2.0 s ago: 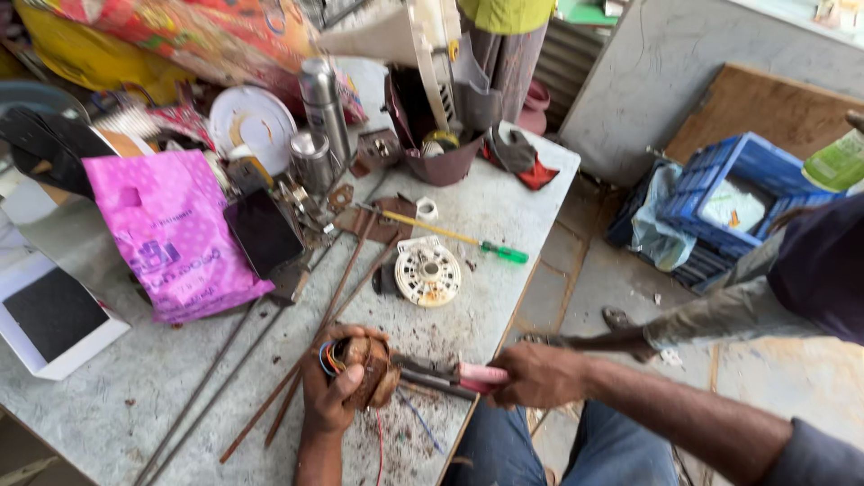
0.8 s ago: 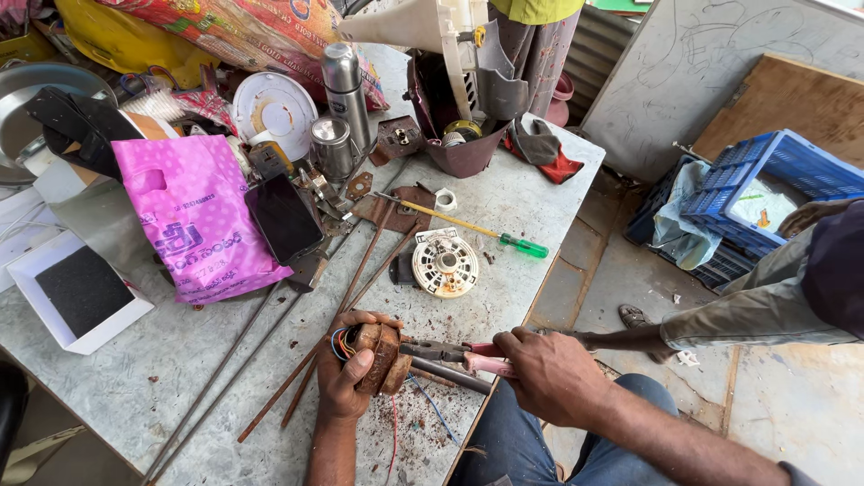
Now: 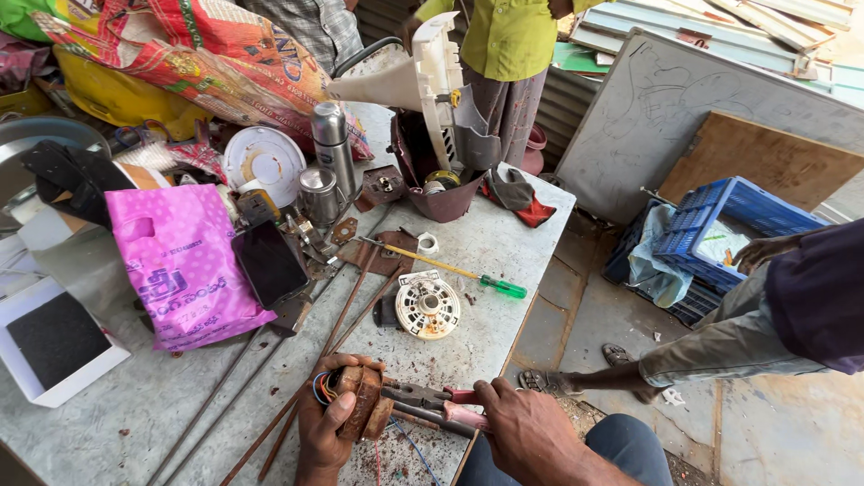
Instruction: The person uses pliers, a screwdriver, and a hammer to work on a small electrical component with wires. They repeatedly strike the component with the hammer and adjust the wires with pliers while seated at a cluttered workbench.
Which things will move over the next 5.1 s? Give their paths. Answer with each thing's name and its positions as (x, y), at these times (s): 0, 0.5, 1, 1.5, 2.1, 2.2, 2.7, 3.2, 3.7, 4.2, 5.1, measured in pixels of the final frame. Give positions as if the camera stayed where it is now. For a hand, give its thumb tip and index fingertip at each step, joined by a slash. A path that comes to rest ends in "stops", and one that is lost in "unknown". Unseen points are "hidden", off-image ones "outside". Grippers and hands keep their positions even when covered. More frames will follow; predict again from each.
pliers with pink-red handles: (447, 402) (446, 403) (450, 404) (449, 397) (444, 398) (443, 400) (448, 407) (456, 412) (458, 406) (457, 400) (449, 375)
right hand: (489, 429)/(482, 393) (487, 431)/(480, 398) (485, 430)/(488, 411) (486, 422)/(485, 397) (489, 427)/(480, 379) (488, 431)/(480, 389) (480, 435)/(477, 407) (475, 441)/(471, 427) (476, 435)/(480, 422) (482, 426)/(464, 393) (480, 398)/(462, 359)

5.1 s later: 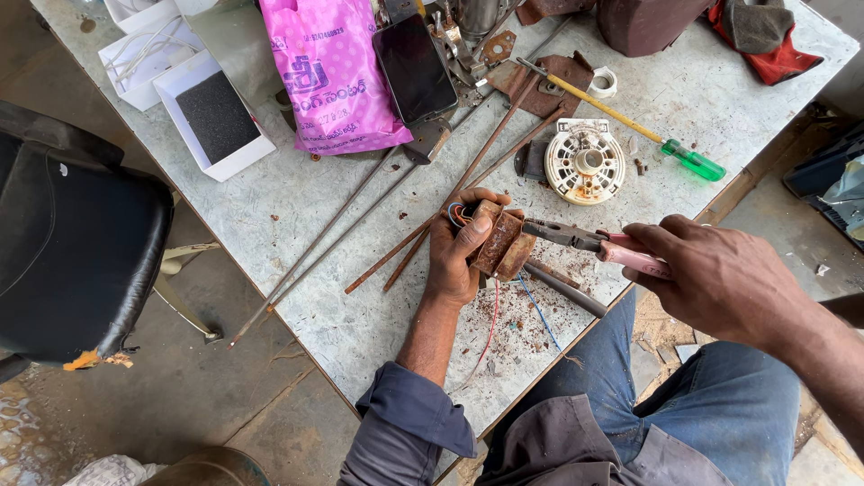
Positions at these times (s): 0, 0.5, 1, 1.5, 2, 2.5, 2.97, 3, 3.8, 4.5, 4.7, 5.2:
rusty electric motor with wires: (499, 240) (502, 237) (505, 240) (511, 245) (510, 247) (508, 248) (504, 253) (504, 254) (501, 260) (502, 252) stops
pliers with pink-red handles: (601, 243) (598, 240) (602, 247) (610, 251) (615, 258) (609, 247) (617, 274) (619, 275) (635, 272) (620, 253) (623, 261) (618, 256)
left hand: (486, 222)/(492, 197) (485, 216)/(491, 195) (496, 225)/(493, 201) (506, 229)/(499, 205) (508, 233)/(499, 207) (506, 229)/(494, 210) (488, 248)/(490, 218) (487, 249)/(490, 218) (490, 258)/(495, 218) (486, 242)/(494, 214) stops
right hand: (636, 277)/(622, 229) (626, 275)/(628, 240) (624, 274)/(634, 260) (627, 280)/(620, 252) (650, 290)/(635, 262) (616, 262)/(646, 244) (638, 314)/(628, 266) (640, 316)/(627, 268) (684, 311)/(638, 267) (626, 268)/(642, 213) (656, 293)/(649, 234) (630, 285)/(646, 241)

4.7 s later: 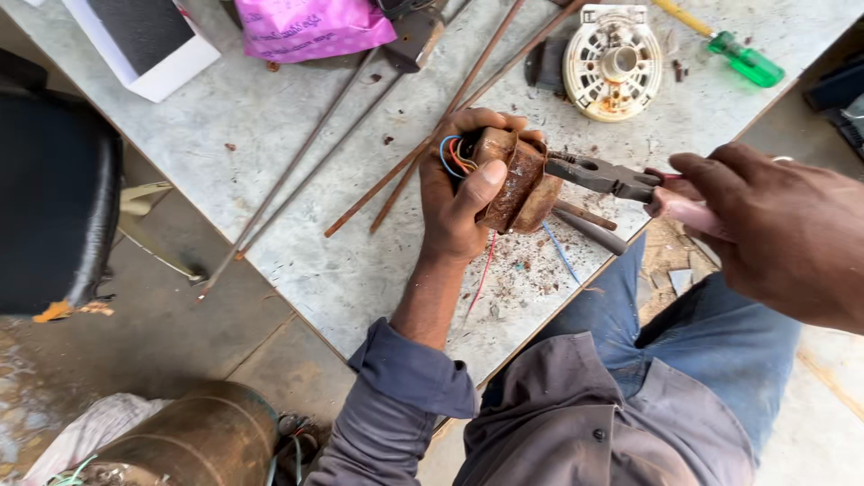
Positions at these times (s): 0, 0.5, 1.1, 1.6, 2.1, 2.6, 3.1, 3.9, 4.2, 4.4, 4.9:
rusty electric motor with wires: (513, 181) (512, 178) (510, 179) (497, 181) (508, 189) (515, 199) (518, 200) (450, 151) (457, 143) (462, 143) (465, 142)
pliers with pink-red handles: (651, 188) (646, 182) (637, 176) (636, 215) (651, 230) (646, 247) (648, 244) (611, 159) (596, 133) (590, 127) (591, 128)
left hand: (495, 170)/(503, 132) (494, 168)/(498, 131) (496, 165)/(492, 127) (474, 171)/(486, 127) (487, 189)/(499, 142) (497, 206)/(510, 149) (506, 200)/(519, 150) (368, 144)/(438, 96) (379, 133)/(445, 85) (386, 130)/(450, 85) (392, 130)/(450, 90)
right hand: (687, 225)/(686, 154) (658, 216)/(683, 162) (654, 196)/(696, 153) (647, 264)/(646, 228) (670, 295)/(658, 275) (677, 312)/(672, 309) (675, 310)/(667, 298) (605, 193)/(625, 146) (587, 175)/(618, 122) stops

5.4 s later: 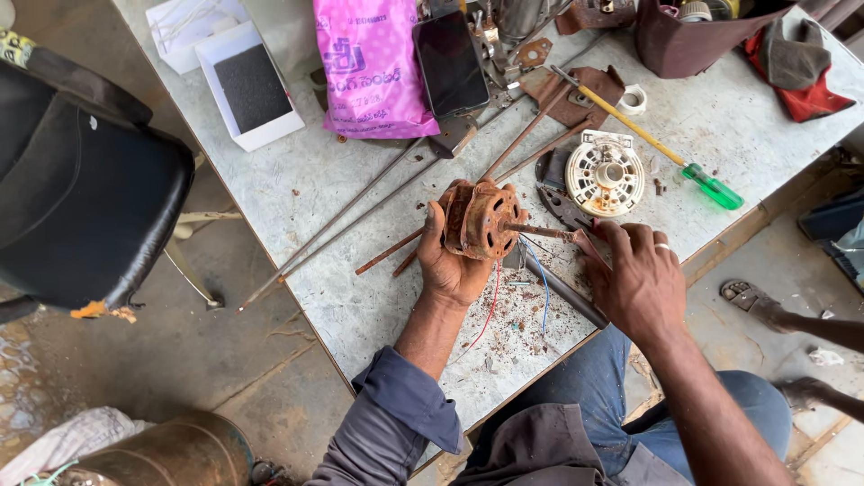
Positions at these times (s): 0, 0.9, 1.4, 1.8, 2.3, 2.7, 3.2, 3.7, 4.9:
rusty electric motor with wires: (481, 221) (505, 238) (523, 245) (532, 252) (523, 250) (523, 253) (544, 282) (484, 277) (426, 253)
pliers with pink-red handles: (585, 231) (560, 351) (568, 353) (583, 358) (576, 360) (568, 365) (590, 391) (573, 377) (568, 230)
left hand: (429, 209)/(467, 184) (502, 247)/(486, 202) (538, 271)/(504, 221) (549, 281)/(514, 231) (532, 267)/(499, 227) (532, 269)/(499, 231) (550, 289)/(513, 253) (471, 270)/(444, 251) (458, 264)/(410, 226)
right hand: (586, 259)/(606, 224) (555, 382)/(549, 386) (560, 391)/(562, 397) (573, 401)/(576, 401) (560, 420)/(568, 407) (548, 410)/(555, 415) (569, 432)/(578, 438) (557, 417)/(557, 391) (620, 281)/(657, 224)

